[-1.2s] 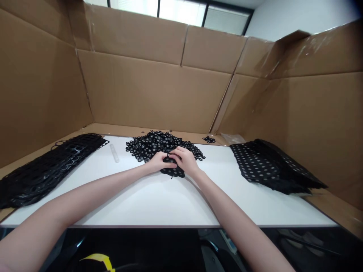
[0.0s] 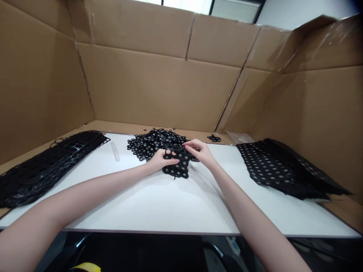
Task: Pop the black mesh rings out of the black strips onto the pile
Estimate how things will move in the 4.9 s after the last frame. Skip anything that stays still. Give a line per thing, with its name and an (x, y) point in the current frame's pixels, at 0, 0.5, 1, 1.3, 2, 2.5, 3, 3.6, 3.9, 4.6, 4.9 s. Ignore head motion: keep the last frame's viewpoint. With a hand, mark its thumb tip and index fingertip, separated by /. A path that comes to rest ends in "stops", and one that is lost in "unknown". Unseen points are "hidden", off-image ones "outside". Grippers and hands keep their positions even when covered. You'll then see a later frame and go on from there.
right hand: (186, 146)/(183, 145) (188, 146)/(183, 147) (176, 159)/(176, 152) (176, 159)/(175, 155) (179, 154)/(176, 160) (178, 154)/(176, 158) (179, 152)/(178, 158) (204, 140)/(201, 142) (195, 137)/(190, 137) (184, 149)/(184, 145) (176, 151)/(172, 149)

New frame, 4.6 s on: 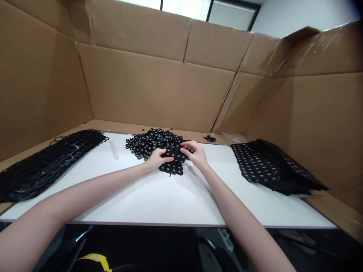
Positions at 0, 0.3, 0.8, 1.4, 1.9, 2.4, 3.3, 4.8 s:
left hand: (176, 159)/(172, 159) (174, 157)/(170, 158) (175, 164)/(173, 162) (174, 163)/(171, 164) (174, 164)/(170, 164) (175, 163)/(174, 162) (175, 164)/(175, 161) (171, 151)/(168, 154)
right hand: (181, 148)/(181, 146) (173, 151)/(170, 149) (172, 152)/(173, 150) (172, 156)/(170, 155) (170, 156)/(172, 157) (181, 147)/(178, 152) (202, 139)/(197, 144) (178, 151)/(178, 146)

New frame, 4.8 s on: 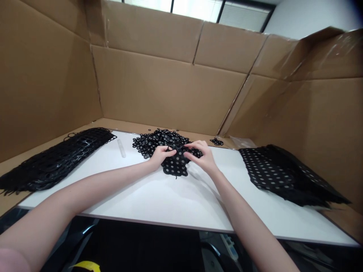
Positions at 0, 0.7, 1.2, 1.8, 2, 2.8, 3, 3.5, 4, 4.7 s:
left hand: (178, 151)/(174, 155) (180, 162)/(176, 156) (181, 162)/(177, 158) (183, 163)/(178, 162) (184, 164)/(176, 165) (183, 163)/(171, 161) (183, 164)/(172, 161) (181, 163)/(169, 157) unknown
right hand: (185, 152)/(185, 147) (180, 155)/(182, 149) (179, 154)/(180, 149) (179, 156)/(180, 154) (178, 157)/(180, 157) (178, 156)/(179, 160) (178, 155)/(181, 163) (179, 155)/(178, 160) (186, 150)/(184, 154) (197, 142)/(194, 141)

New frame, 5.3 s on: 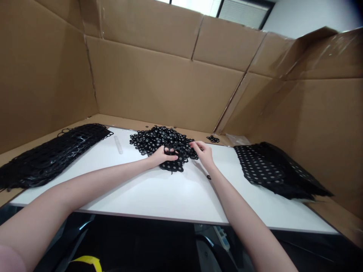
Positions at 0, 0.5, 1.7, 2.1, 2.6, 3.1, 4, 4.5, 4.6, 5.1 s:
left hand: (180, 159)/(179, 155) (179, 158)/(178, 153) (178, 159)/(178, 160) (178, 160)/(173, 163) (179, 158)/(181, 157) (179, 161)/(179, 159) (179, 155)/(179, 153) (181, 164)/(177, 161) (181, 161)/(176, 160) (181, 159)/(174, 156)
right hand: (193, 143)/(189, 145) (184, 152)/(183, 146) (179, 150)/(176, 156) (173, 152)/(177, 158) (183, 144)/(182, 154) (203, 137)/(196, 145) (192, 141)/(188, 141) (181, 149)/(180, 146) (181, 149)/(181, 144) (176, 154)/(177, 153)

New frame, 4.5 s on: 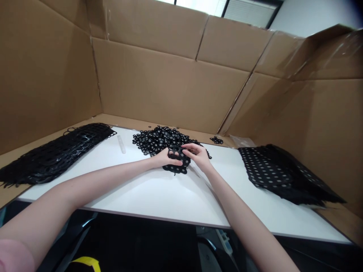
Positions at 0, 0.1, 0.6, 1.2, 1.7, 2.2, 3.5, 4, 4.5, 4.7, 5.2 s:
left hand: (183, 165)/(179, 162) (184, 162)/(179, 161) (184, 160)/(177, 157) (181, 159)/(178, 157) (181, 161)/(179, 157) (182, 161)/(175, 157) (183, 161)/(181, 157) (183, 161)/(181, 157) (182, 158)/(179, 159) (182, 157)/(178, 160) (182, 161)/(170, 163)
right hand: (183, 150)/(183, 147) (184, 149)/(184, 145) (179, 155)/(180, 153) (181, 154)/(179, 153) (182, 153)/(179, 154) (192, 145)/(189, 148) (199, 164)/(201, 174) (203, 146)/(200, 148) (188, 149)/(188, 147) (184, 150)/(182, 146) (180, 154)/(177, 155)

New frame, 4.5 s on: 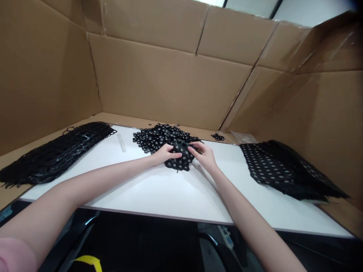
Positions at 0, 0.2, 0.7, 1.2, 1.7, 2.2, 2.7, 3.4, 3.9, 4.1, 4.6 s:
black mesh strip of rings: (179, 157) (178, 158) (179, 162) (178, 162) (177, 159) (180, 159) (177, 159) (173, 160) stops
left hand: (183, 156)/(180, 157) (183, 155)/(179, 158) (183, 159)/(171, 161) (182, 159)/(173, 162) (181, 156)/(180, 157) (182, 157)/(182, 156) (182, 154)/(181, 153) (183, 157)/(174, 156) (183, 159)/(175, 157) (183, 159)/(176, 157) (182, 157)/(181, 154)
right hand: (188, 147)/(188, 144) (185, 148)/(182, 143) (181, 151)/(177, 153) (182, 150)/(177, 153) (183, 140)/(179, 142) (197, 137)/(194, 137) (194, 138)/(189, 140) (180, 147)/(180, 147) (177, 153)/(178, 153) (179, 150)/(178, 154) (182, 149)/(178, 150)

